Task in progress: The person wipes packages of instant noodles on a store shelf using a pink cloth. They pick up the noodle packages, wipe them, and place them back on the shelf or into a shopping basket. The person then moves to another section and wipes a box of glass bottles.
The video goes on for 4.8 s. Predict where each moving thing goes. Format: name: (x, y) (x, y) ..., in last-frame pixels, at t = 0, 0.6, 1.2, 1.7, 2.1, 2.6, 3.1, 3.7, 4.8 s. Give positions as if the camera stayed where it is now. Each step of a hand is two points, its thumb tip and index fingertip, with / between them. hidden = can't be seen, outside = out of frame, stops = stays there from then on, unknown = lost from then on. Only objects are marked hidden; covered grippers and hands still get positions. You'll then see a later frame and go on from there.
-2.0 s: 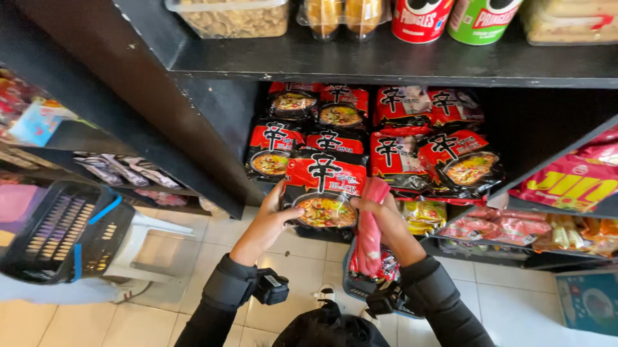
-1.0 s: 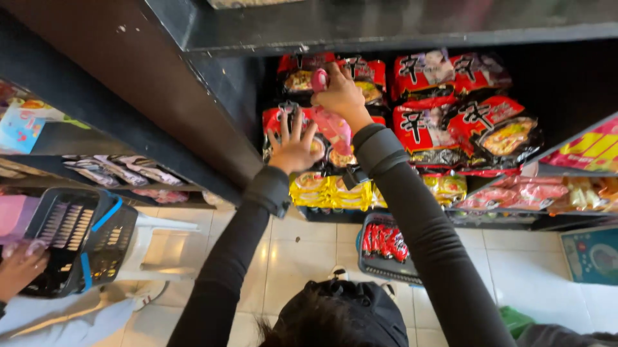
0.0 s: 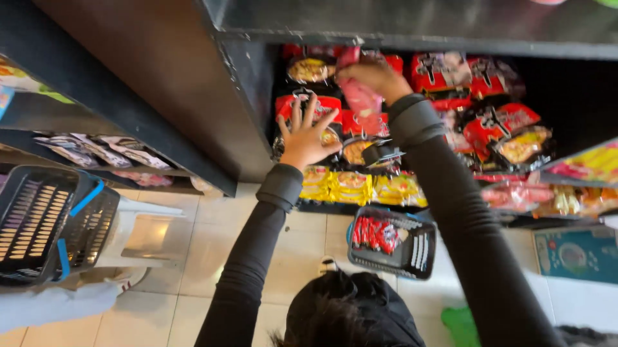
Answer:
pink cloth: (358, 89) (454, 200) (366, 155) (389, 209) (378, 196) (385, 199) (403, 210) (392, 208) (473, 191)
left hand: (339, 149)/(335, 111) (340, 162)/(339, 105) (333, 145)/(350, 119) (344, 178)/(332, 173) (359, 169)/(355, 167) (357, 179)/(355, 174) (348, 164)/(352, 172) (346, 156)/(355, 168) (345, 177)/(347, 185)
right hand: (340, 78)/(345, 78) (428, 187)/(423, 152) (372, 152)/(364, 130) (375, 202)/(377, 181) (363, 184)/(369, 172) (364, 190)/(365, 169) (389, 184)/(387, 186) (392, 177)/(389, 181) (461, 183)/(485, 159)

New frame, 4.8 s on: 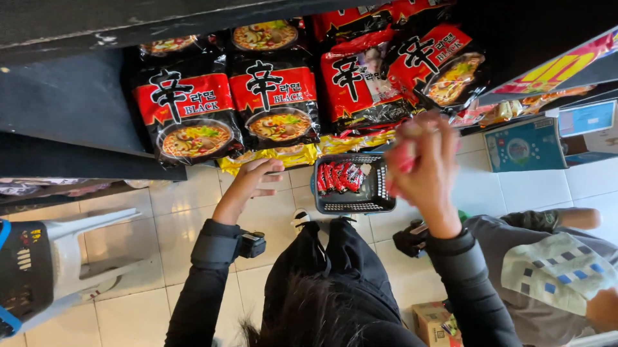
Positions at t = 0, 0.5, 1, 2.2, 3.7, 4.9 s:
pink cloth: (404, 161) (464, 111) (485, 180) (387, 168) (373, 199) (376, 242)
black Shin Ramyun Black noodle pack: (439, 66) (441, 53) (325, 127) (312, 149) (307, 146) (305, 172)
left hand: (271, 161)/(280, 165) (325, 154)/(338, 154) (334, 166)/(326, 142) (335, 194)/(328, 170) (318, 190)/(310, 167) (278, 186)/(323, 171)
right hand: (391, 152)/(411, 121) (454, 88)/(470, 86) (438, 175)/(489, 139) (355, 175)/(373, 151) (353, 212)/(358, 213) (337, 268)/(356, 263)

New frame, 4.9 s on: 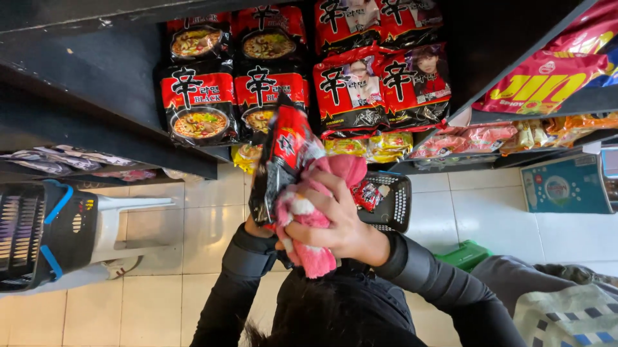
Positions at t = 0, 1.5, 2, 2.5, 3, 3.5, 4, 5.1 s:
pink cloth: (317, 212) (323, 2) (310, 13) (378, 59) (520, 189) (486, 230) (438, 225) (429, 227)
black Shin Ramyun Black noodle pack: (285, 159) (268, 11) (279, 25) hidden hidden hidden hidden hidden
left hand: (258, 166)/(301, 159) outside (294, 39)/(284, 16) (286, 22)/(272, 8) (314, 85)/(315, 49) (380, 219)/(375, 212) (358, 213)/(356, 212) (353, 207)/(346, 198)
right hand: (283, 232)/(290, 222) outside (285, 7)/(292, 13) (359, 59)/(363, 53) (500, 207)/(503, 182) (465, 226)/(481, 213) (423, 224)/(437, 216) (419, 221)/(432, 222)

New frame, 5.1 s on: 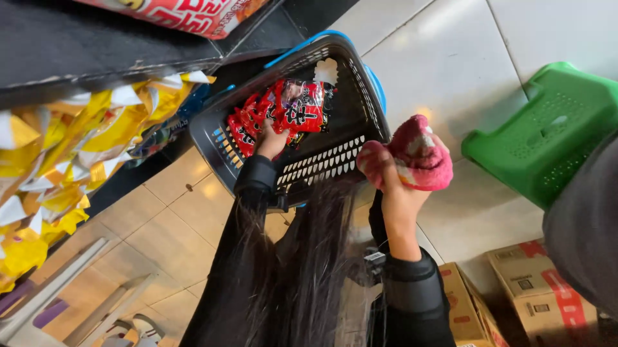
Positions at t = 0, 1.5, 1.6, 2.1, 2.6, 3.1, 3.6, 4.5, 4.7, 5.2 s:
pink cloth: (413, 159) (402, 176) (392, 184) outside hidden hidden hidden hidden hidden hidden
red Shin Ramyun noodle pack: (300, 106) (296, 114) (292, 120) outside outside hidden hidden hidden hidden hidden
left hand: (288, 130)/(270, 119) (288, 136)/(283, 134) (284, 156)/(285, 153) outside outside unknown
right hand: (385, 156)/(418, 138) (379, 172)/(411, 154) (376, 182)/(395, 164) outside unknown

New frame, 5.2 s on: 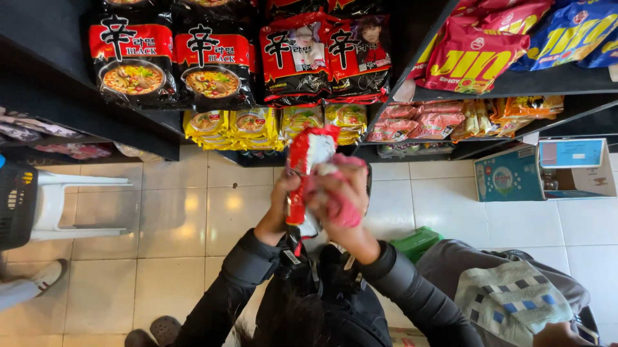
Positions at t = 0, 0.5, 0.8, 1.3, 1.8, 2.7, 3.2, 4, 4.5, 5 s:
pink cloth: (338, 193) (344, 188) (352, 162) (353, 86) (360, 94) (367, 86) (376, 140) (386, 194) (360, 198) (374, 198)
red Shin Ramyun noodle pack: (309, 175) (308, 155) (310, 107) (297, 43) (301, 37) (304, 42) hidden hidden hidden hidden
left hand: (290, 174)/(321, 163) (302, 150)/(303, 115) (324, 111)/(295, 70) (326, 66)/(315, 38) (333, 94)/(329, 33) (300, 106)/(326, 60) (306, 114)/(323, 83) (308, 205)/(311, 193) (309, 190)/(310, 186) (319, 189)/(319, 185)
right hand: (311, 195)/(319, 177) (317, 202)/(328, 176) (317, 166)/(338, 144) (337, 75)/(364, 77) (350, 100)/(355, 65) (351, 98)/(358, 55) unknown

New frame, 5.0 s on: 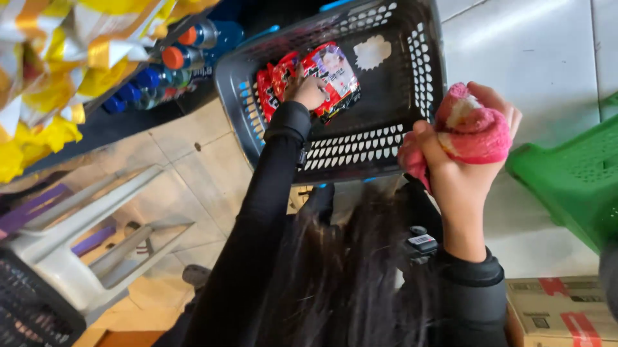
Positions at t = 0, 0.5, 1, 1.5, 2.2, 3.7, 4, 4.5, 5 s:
pink cloth: (464, 132) (479, 139) (390, 331) hidden hidden hidden hidden hidden hidden
red Shin Ramyun noodle pack: (330, 77) (344, 96) (302, 283) hidden hidden hidden hidden hidden hidden
left hand: (324, 94)/(322, 84) (333, 98)/(317, 71) (321, 310)/(346, 220) outside unknown
right hand: (418, 127)/(463, 98) (439, 129)/(486, 105) (331, 320)/(359, 303) unknown

